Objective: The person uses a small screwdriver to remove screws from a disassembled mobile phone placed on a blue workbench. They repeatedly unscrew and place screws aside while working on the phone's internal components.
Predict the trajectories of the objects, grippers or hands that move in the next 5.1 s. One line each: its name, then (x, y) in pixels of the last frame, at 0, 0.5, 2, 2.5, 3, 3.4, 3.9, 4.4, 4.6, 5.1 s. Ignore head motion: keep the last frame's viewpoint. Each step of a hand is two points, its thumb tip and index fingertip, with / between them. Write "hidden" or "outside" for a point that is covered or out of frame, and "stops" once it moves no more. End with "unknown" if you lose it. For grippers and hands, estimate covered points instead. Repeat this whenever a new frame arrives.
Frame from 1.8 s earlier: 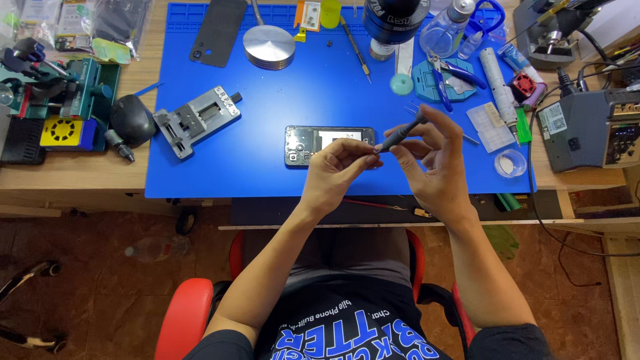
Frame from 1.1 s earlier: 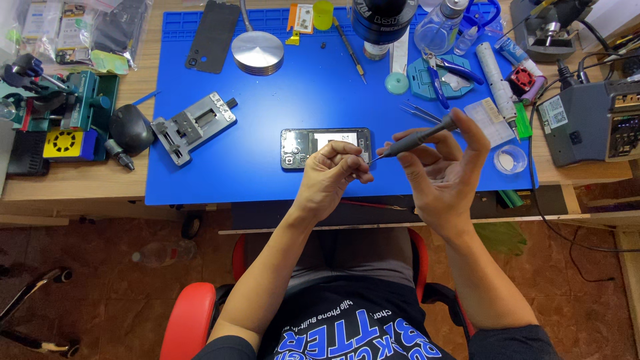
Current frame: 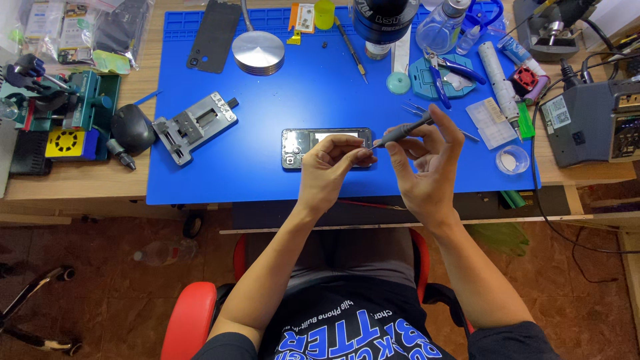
gray precision screwdriver: (400, 132) (392, 137) (397, 134) (395, 133) (379, 144) (379, 149) (375, 150) (376, 150) (375, 147) (416, 132)
left hand: (368, 151)/(364, 141) (370, 160)/(373, 149) outside (289, 179)/(298, 177) (299, 169)/(305, 159) (251, 110)/(249, 99) (251, 104)/(253, 93) (278, 98)/(275, 99) (275, 98)/(275, 102) (360, 152)/(351, 145)
right hand: (393, 145)/(438, 105) (386, 151)/(411, 110) (388, 140)/(416, 107) (385, 140)/(416, 105) (375, 156)/(386, 119) (380, 156)/(384, 130) (377, 158)/(375, 138) (385, 157)/(384, 142) (379, 161)/(383, 137) (420, 136)/(464, 101)

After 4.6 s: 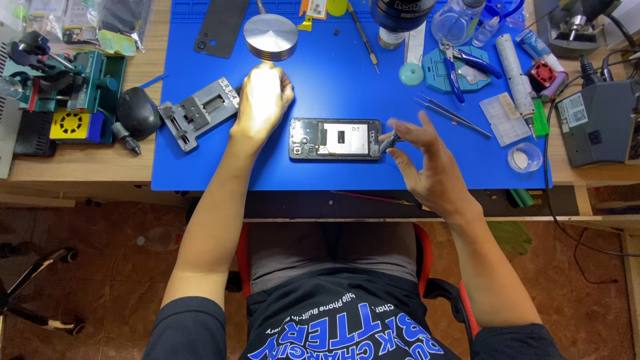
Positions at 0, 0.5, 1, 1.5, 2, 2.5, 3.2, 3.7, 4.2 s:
gray precision screwdriver: (387, 140) (432, 126) (426, 131) (395, 133) (381, 141) (382, 145) (386, 140) (411, 130) (436, 118)
left hand: (284, 87)/(284, 90) (371, 145)/(362, 137) (374, 145)/(370, 140) (344, 119)/(345, 109) (272, 103)/(273, 93) (285, 77)/(284, 78) (285, 81)/(287, 87) (286, 75)/(286, 77) (372, 144)/(371, 133)
right hand: (390, 155)/(396, 131) (436, 131)/(485, 95) (424, 139)/(471, 108) (394, 144)/(417, 107) (373, 155)/(384, 120) (389, 155)/(393, 133) (388, 148)/(396, 123) (408, 139)/(429, 114) (428, 129)/(487, 91)

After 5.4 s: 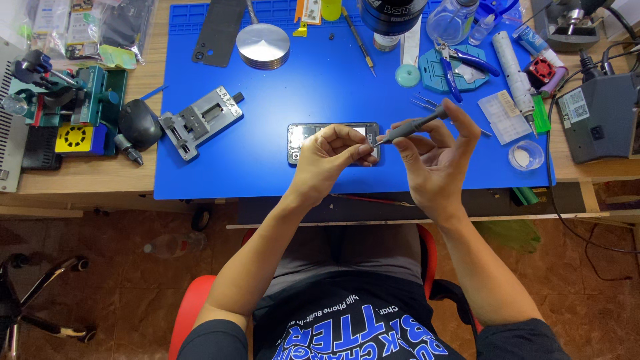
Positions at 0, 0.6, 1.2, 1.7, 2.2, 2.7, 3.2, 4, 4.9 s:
gray precision screwdriver: (408, 128) (395, 125) (379, 126) (388, 118) stops
left hand: (367, 147)/(364, 139) (351, 133)/(351, 118) (267, 104)/(269, 97) (268, 105)/(270, 97) (272, 107)/(275, 98) (273, 108)/(275, 99) (274, 109)/(276, 100) (308, 125)/(312, 119) (364, 158)/(367, 146)
right hand: (400, 140)/(452, 101) (389, 136)/(426, 97) (379, 138)/(392, 102) (384, 130)/(410, 89) (385, 123)/(419, 87) (384, 125)/(418, 87) (385, 127)/(418, 88) (382, 134)/(411, 93) (384, 133)/(412, 93)

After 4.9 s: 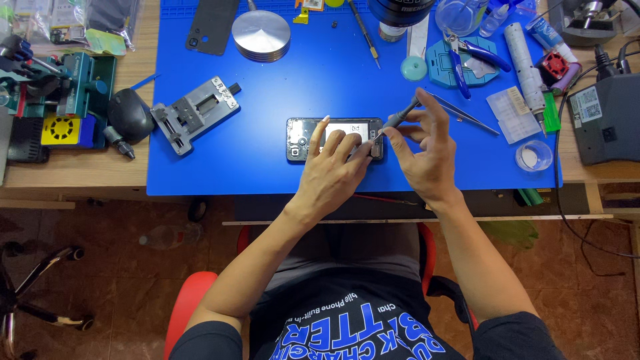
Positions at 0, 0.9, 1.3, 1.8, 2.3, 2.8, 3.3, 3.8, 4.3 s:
gray precision screwdriver: (397, 118) (398, 119) (394, 120) (390, 123) (390, 123) (389, 123) (390, 124) (383, 129) (377, 129)
right hand: (389, 132)/(421, 89) (390, 130)/(422, 90) (387, 131)/(417, 92) (386, 135)/(412, 98) (386, 135)/(412, 98) (386, 135)/(413, 97) (387, 136)/(413, 97) (382, 140)/(394, 107) (382, 135)/(385, 103)

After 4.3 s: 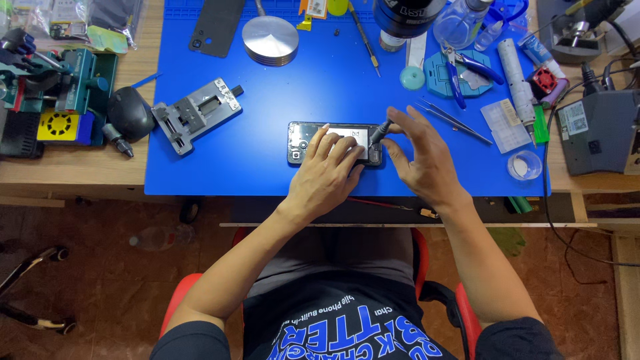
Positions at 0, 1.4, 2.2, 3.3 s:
gray precision screwdriver: (379, 134) (398, 136) (398, 147) (396, 144)
left hand: (361, 165)/(362, 148) (358, 151)/(362, 155) (353, 146)/(361, 156) (353, 146)/(359, 151)
right hand: (383, 141)/(388, 109) (391, 149)/(438, 110) (389, 158)/(440, 133) (388, 155)/(446, 132)

